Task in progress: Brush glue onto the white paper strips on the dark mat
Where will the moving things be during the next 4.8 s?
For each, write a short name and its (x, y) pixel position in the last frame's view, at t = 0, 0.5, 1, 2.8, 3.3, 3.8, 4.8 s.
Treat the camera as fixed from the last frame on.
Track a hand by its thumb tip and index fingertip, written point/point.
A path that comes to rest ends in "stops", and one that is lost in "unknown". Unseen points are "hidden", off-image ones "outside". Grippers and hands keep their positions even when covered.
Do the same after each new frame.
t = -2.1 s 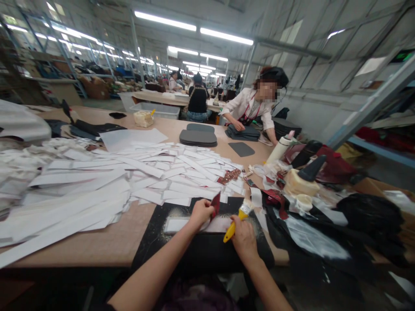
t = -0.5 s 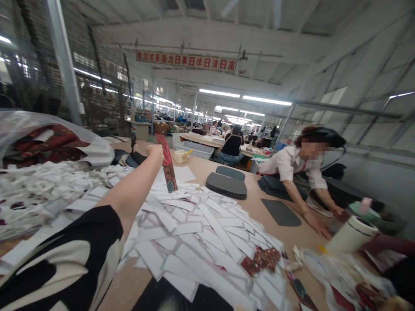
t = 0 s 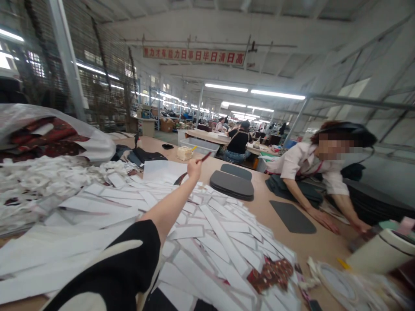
yellow-handled glue brush: hidden hidden outside outside (111, 294) (96, 276) (92, 282)
white paper strip: (35, 281) (35, 281) (35, 281) (36, 286) (43, 279) (43, 278) (46, 279)
left hand: (200, 161)/(202, 161) outside outside (94, 295)/(99, 281) (90, 275)/(98, 274) (84, 276)/(92, 274) (73, 277)/(82, 278)

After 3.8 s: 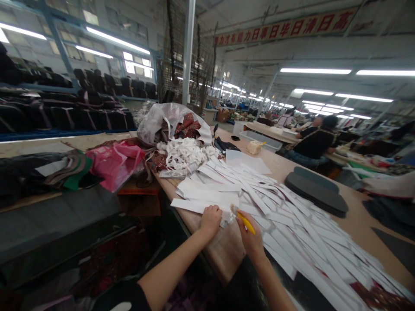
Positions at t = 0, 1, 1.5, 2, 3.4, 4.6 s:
yellow-handled glue brush: (243, 219) (232, 220) (222, 219) (222, 217) outside outside
white paper strip: (198, 206) (198, 208) (198, 203) hidden outside outside
left hand: (220, 215)/(221, 216) (214, 213)/(216, 216) (198, 195)/(201, 194) unknown
right hand: (238, 219)/(237, 211) (230, 223)/(226, 214) (222, 222)/(218, 218) (223, 222)/(218, 218) outside outside

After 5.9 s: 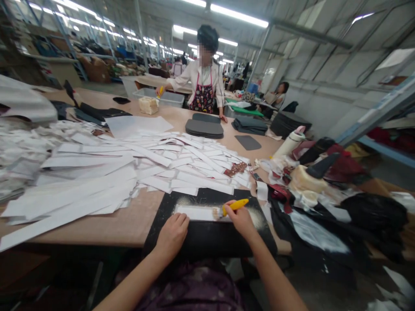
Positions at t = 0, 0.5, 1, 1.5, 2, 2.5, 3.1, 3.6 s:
yellow-handled glue brush: (231, 207) (272, 215) (177, 204) (199, 194) (260, 199) (266, 216) (276, 215) (257, 212)
left hand: (184, 225)/(190, 222) (187, 224)/(192, 219) (201, 232)/(202, 223) (200, 231)/(202, 222) (198, 227)/(202, 221) (201, 221)/(205, 219) (246, 216)/(245, 219) (239, 212)/(241, 213)
right hand: (229, 205)/(226, 208) (261, 212)/(260, 213) (175, 205)/(175, 205) (196, 197)/(197, 199) (250, 201)/(250, 203) (261, 216)/(259, 219) (272, 212)/(268, 212) (254, 216)/(249, 207)

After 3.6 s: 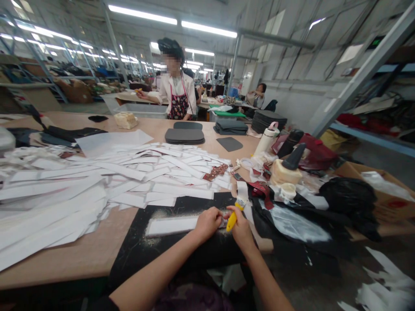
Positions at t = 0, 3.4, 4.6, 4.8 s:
yellow-handled glue brush: (235, 213) (203, 217) (228, 205) (194, 212)
white paper strip: (187, 225) (220, 171) stops
left hand: (218, 217)/(221, 217) (197, 187)/(203, 184) (151, 244)/(157, 239) (152, 244)/(157, 237)
right hand: (232, 218)/(227, 209) (200, 225)/(193, 219) (219, 204)/(222, 208) (191, 213)/(192, 213)

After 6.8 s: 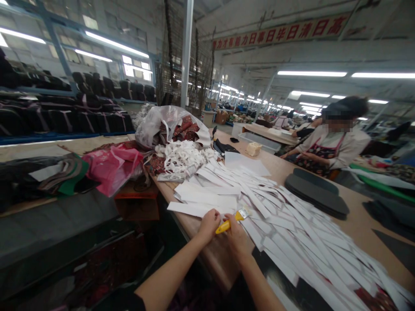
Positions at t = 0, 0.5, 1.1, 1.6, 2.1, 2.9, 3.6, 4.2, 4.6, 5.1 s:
yellow-handled glue brush: (231, 222) (228, 223) (226, 224) outside outside outside outside outside outside (288, 272)
white paper strip: (195, 209) (155, 183) (138, 167) (288, 261) outside outside outside outside stops
left hand: (218, 216)/(220, 217) (137, 169)/(129, 165) (129, 146)/(130, 145) (286, 241)/(277, 239) (277, 289)/(273, 287) (267, 287)/(264, 288) (270, 285)/(270, 280) outside outside outside
right hand: (231, 225)/(226, 216) (229, 226)/(224, 222) (225, 226)/(221, 223) (317, 309)/(312, 283) outside outside outside outside outside (280, 275)/(279, 276)

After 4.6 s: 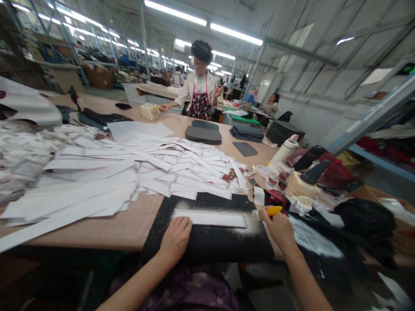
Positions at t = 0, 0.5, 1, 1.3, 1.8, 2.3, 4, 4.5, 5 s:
yellow-handled glue brush: (268, 213) (180, 198) (191, 194) (229, 205) (267, 215) (271, 218) hidden hidden (234, 211)
white paper strip: (210, 219) (210, 219) (210, 219) (210, 219) (210, 219) (210, 219) (159, 185) (114, 89) hidden
left hand: (187, 229)/(194, 222) (202, 237)/(203, 227) (201, 236)/(204, 227) (198, 235)/(204, 225) (216, 221)/(213, 225) (244, 220)/(243, 223) (135, 172)/(133, 174) (113, 98)/(113, 99) (175, 165)/(178, 159)
right hand: (259, 209)/(259, 212) (175, 204)/(176, 205) (185, 198)/(189, 200) (228, 203)/(228, 207) (263, 212)/(264, 217) (269, 215)/(265, 215) unknown

